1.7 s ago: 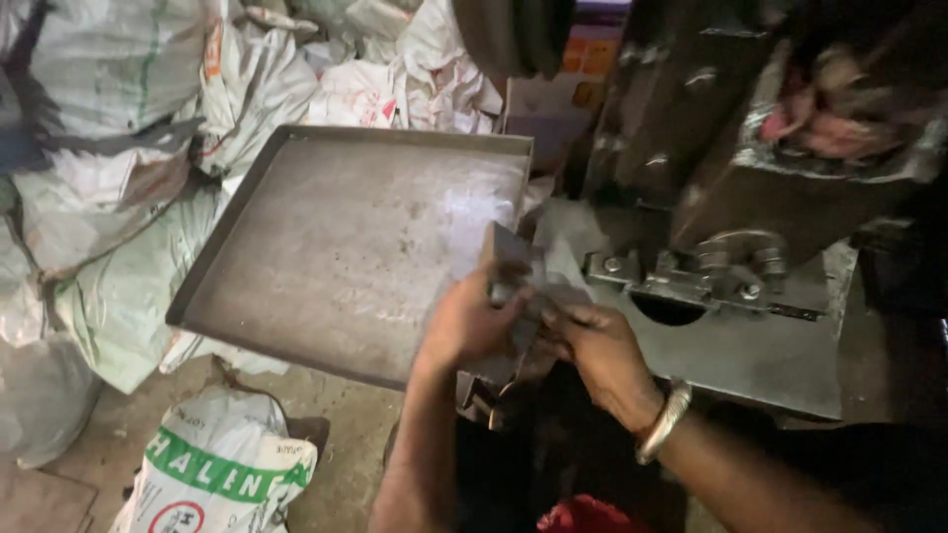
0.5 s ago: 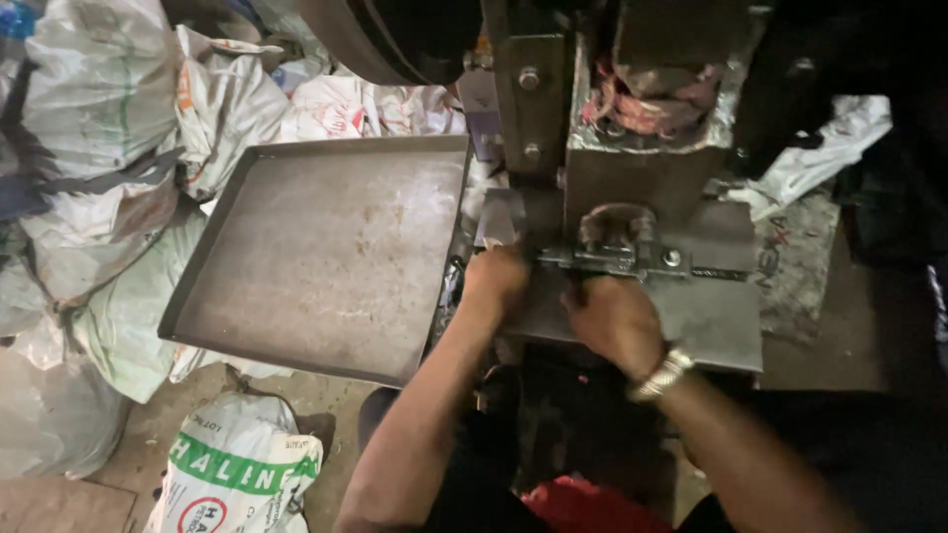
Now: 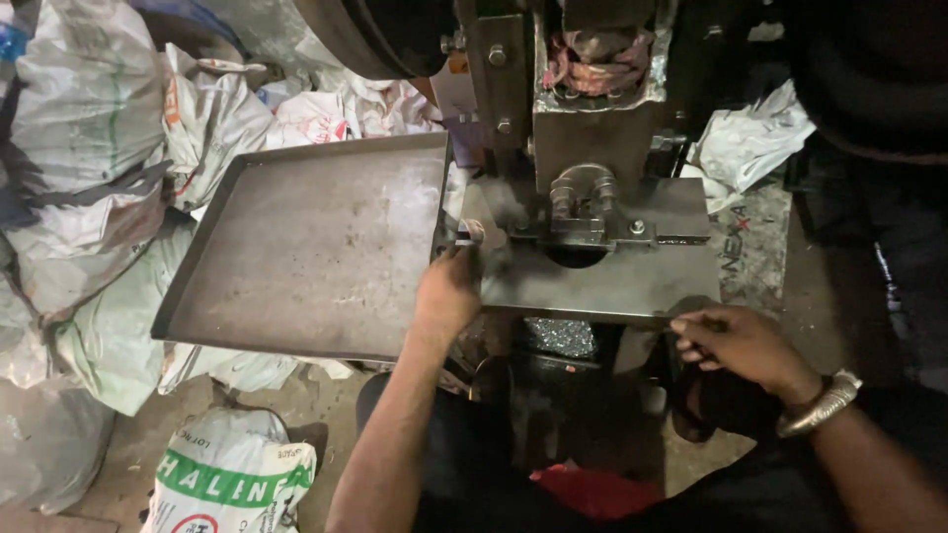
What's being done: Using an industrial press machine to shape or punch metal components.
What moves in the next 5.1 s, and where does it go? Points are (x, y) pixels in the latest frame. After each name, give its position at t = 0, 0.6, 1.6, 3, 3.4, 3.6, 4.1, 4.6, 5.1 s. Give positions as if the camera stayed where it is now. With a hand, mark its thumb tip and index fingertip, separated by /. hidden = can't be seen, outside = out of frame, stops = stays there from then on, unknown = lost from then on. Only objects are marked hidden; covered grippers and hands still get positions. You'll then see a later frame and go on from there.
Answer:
notched flat metal plate: (492, 237) (595, 260) (586, 258) (593, 287) (593, 282) (676, 294) (679, 257) (682, 247) (682, 247)
notched flat metal plate: hidden hidden hidden (488, 234) (572, 273) (596, 271) (594, 270) (596, 266) (597, 295)
left hand: (473, 263)/(474, 254) (587, 301)/(585, 275) (598, 314)/(596, 291) (492, 289)/(487, 262) (559, 322)/(564, 295) (590, 315)/(591, 287) (595, 321)/(594, 293) (597, 318)/(594, 293) (481, 275)/(464, 249)
right hand: (673, 330)/(673, 332) (683, 327)/(687, 323) (619, 291)/(600, 267) (600, 263)/(592, 279) (611, 275)/(602, 280) (686, 288)/(681, 289) (688, 243)/(701, 234) (613, 313)/(595, 275) (601, 282)/(589, 296)

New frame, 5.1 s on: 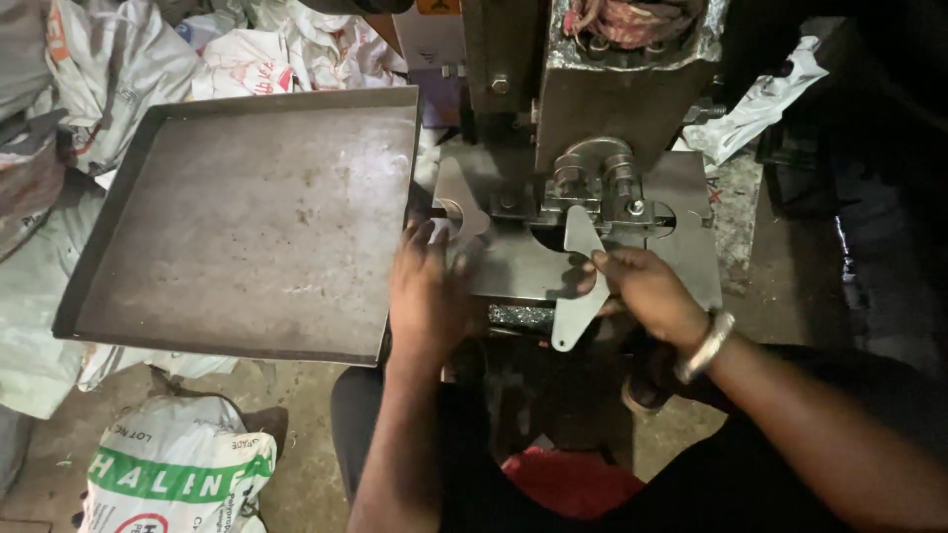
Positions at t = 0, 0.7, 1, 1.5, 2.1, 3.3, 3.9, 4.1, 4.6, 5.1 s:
notched flat metal plate: (590, 277) (589, 272) (617, 289) (678, 243) (695, 229) (695, 229) hidden hidden hidden hidden
notched flat metal plate: hidden (508, 221) (597, 259) (609, 250) (611, 245) (588, 270) (699, 240) (693, 236) (696, 227) (696, 227)
notched flat metal plate: hidden hidden hidden hidden hidden (490, 221) (600, 249) (603, 254) (599, 254) (588, 314)
left hand: (464, 256)/(445, 226) (499, 301)/(502, 266) (571, 311)/(575, 278) (588, 305)/(585, 272) (592, 299)/(593, 271) (472, 279)/(477, 249) (588, 301)/(589, 267) (590, 306)/(589, 276) (590, 304)/(590, 273) (515, 283)/(496, 248)
right hand: (595, 263)/(581, 278) (595, 243)/(580, 256) (628, 266)/(620, 273) (687, 217)/(692, 216) (618, 296)/(605, 254) (590, 241)/(577, 257) (719, 237)/(713, 227) (694, 219)/(698, 214) (656, 254)/(658, 228) (587, 303)/(583, 304)

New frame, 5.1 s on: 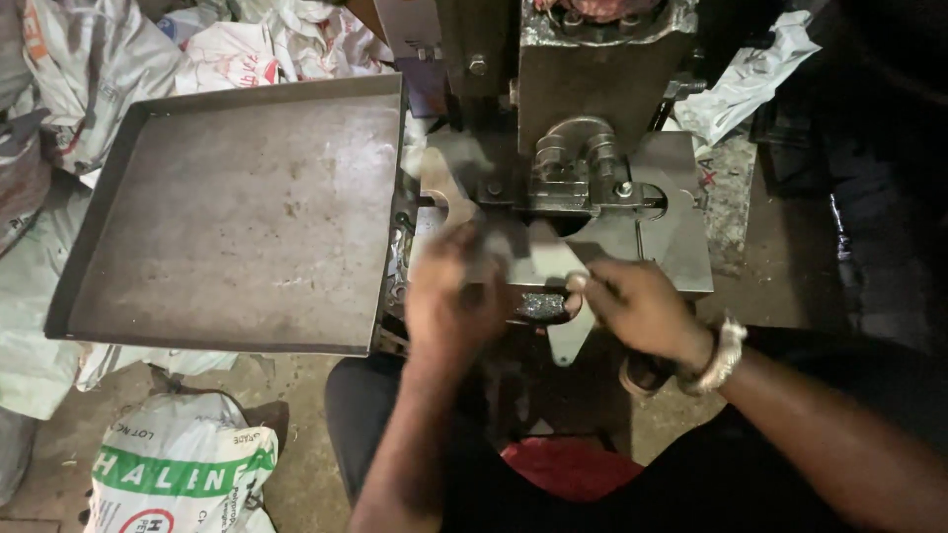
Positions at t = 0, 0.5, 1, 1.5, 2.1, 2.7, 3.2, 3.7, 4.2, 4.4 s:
notched flat metal plate: (575, 293) (569, 252) (579, 248) (689, 222) (677, 200) (677, 200) (677, 200) (677, 200) hidden hidden
notched flat metal plate: hidden (452, 205) (559, 251) (583, 235) (580, 232) (570, 290) (571, 254) (587, 262) (675, 211) (664, 218)
notched flat metal plate: hidden hidden hidden hidden hidden hidden (458, 206) (555, 244) (582, 238) (583, 242)
left hand: (500, 266)/(479, 231) (441, 259)/(439, 222) (536, 302)/(543, 270) (580, 289)/(580, 256) (578, 287)/(580, 254) (475, 253)/(463, 219) (453, 249)/(448, 219) (530, 291)/(539, 262) (584, 284)/(584, 254) (583, 286)/(584, 256)
right hand: (576, 284)/(573, 285) (573, 225)/(565, 243) (584, 236)/(574, 246) (706, 204)/(704, 195) (665, 215)/(669, 194) (578, 278)/(572, 292) (576, 226)/(564, 242) (602, 245)/(591, 250) (697, 198)/(696, 196) (681, 198)/(687, 186)

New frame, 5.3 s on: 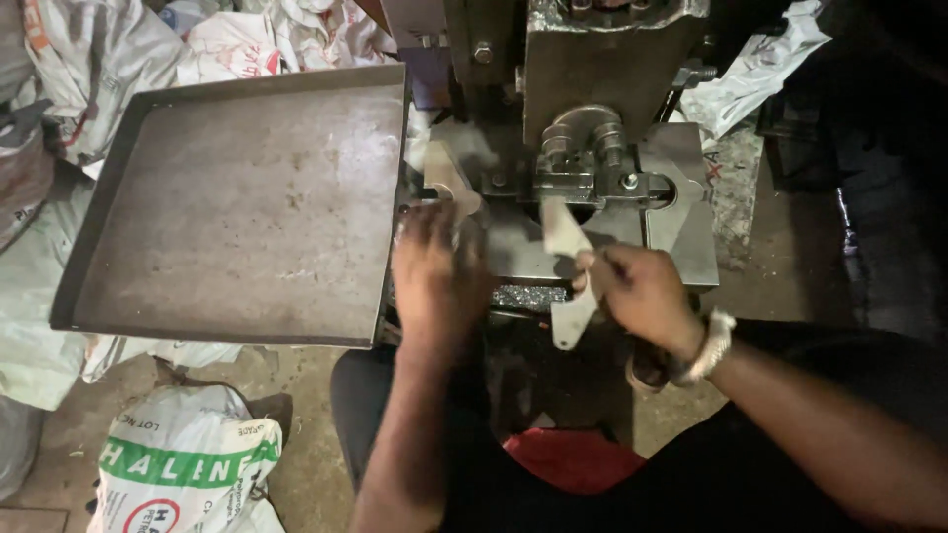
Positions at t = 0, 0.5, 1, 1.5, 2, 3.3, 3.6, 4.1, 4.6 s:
notched flat metal plate: (579, 277) (574, 246) (584, 258) (691, 198) (694, 182) (694, 182) (694, 182) hidden hidden
notched flat metal plate: hidden (460, 193) (562, 236) (602, 224) (596, 217) (582, 245) (602, 249) (703, 191) (686, 173)
notched flat metal plate: hidden hidden hidden hidden hidden (485, 202) (580, 241) (590, 226) (586, 225)
left hand: (478, 241)/(459, 208) (457, 248)/(453, 211) (547, 291)/(554, 263) (585, 281)/(586, 247) (583, 276)/(585, 247) (481, 264)/(483, 232) (550, 293)/(560, 262) (584, 278)/(586, 243) (586, 277)/(586, 246)
right hand: (585, 271)/(585, 275) (583, 221)/(575, 236) (601, 235)/(592, 241) (707, 191)/(705, 181) (661, 210)/(661, 188) (586, 223)/(572, 236) (599, 229)/(591, 240) (706, 180)/(701, 174) (666, 214)/(660, 191)

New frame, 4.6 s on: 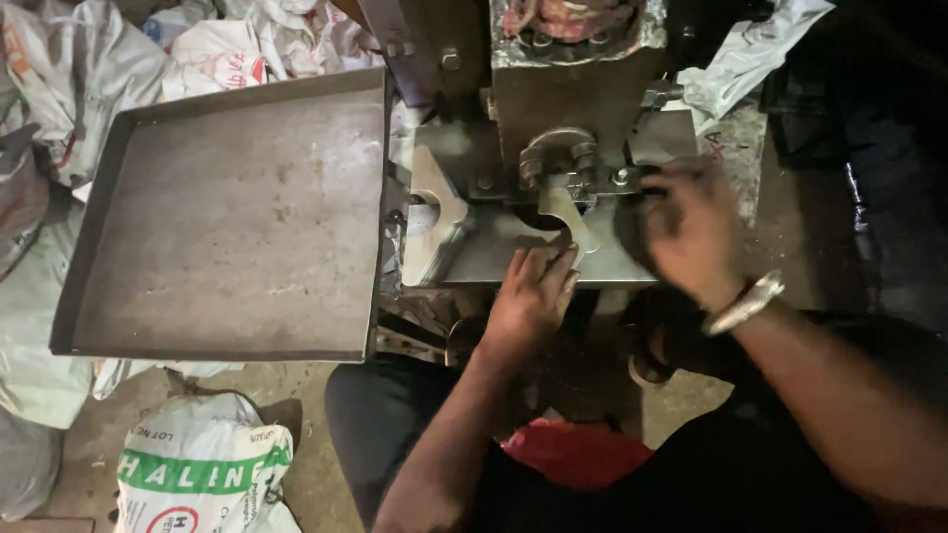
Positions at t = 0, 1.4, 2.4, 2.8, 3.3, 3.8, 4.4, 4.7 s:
notched flat metal plate: (572, 227) (566, 247) (663, 197) (685, 190) (685, 190) (685, 190) (685, 190) hidden
notched flat metal plate: hidden (489, 225) (574, 232) (576, 223) (571, 271) (565, 248) (633, 260) (684, 206)
notched flat metal plate: hidden hidden hidden hidden hidden (437, 206) (578, 241) (585, 234)
left hand: (576, 279)/(575, 247) (480, 282)/(484, 245) (573, 281)/(573, 247) (578, 283)/(580, 245) (458, 246)/(435, 218) (440, 256)/(435, 226) (569, 287)/(571, 252) (582, 282)/(579, 250)
right hand: (656, 210)/(649, 186) (572, 222)/(558, 238) (682, 171)/(693, 163) (603, 271)/(586, 234) (576, 249)/(568, 265) (569, 216)/(560, 234) (646, 242)/(636, 237) (704, 178)/(710, 176)

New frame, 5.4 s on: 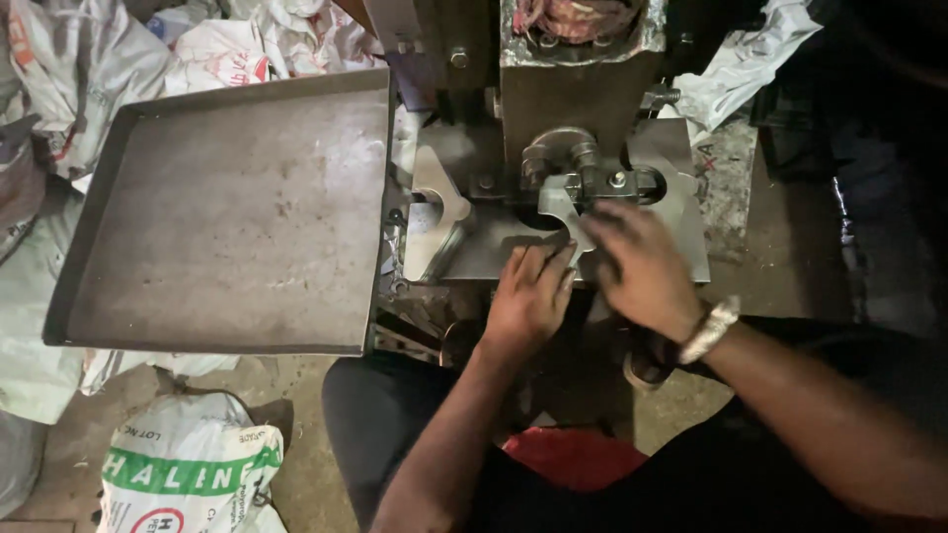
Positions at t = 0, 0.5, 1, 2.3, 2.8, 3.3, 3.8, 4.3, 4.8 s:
notched flat metal plate: (570, 224) (553, 281) (551, 249) (662, 190) (662, 190) (662, 190) (662, 190) (662, 190) hidden
notched flat metal plate: hidden hidden (446, 204) (566, 228) (556, 227) (558, 255) (562, 250) (627, 244) (658, 206)
notched flat metal plate: hidden hidden hidden hidden hidden (444, 211) (452, 213) (553, 230) (569, 238)
left hand: (572, 278)/(571, 246) (456, 254)/(437, 214) (438, 257)/(435, 225) (568, 280)/(566, 246) (558, 287)/(560, 264) (441, 255)/(426, 231) (457, 278)/(457, 243) (548, 281)/(548, 248) (568, 288)/(562, 261)
right hand: (605, 256)/(594, 217) (568, 270)/(558, 276) (567, 226)/(555, 241) (681, 178)/(692, 162) (571, 278)/(553, 245) (567, 232)/(556, 246) (564, 225)/(553, 238) (638, 234)/(637, 231) (677, 179)/(684, 170)

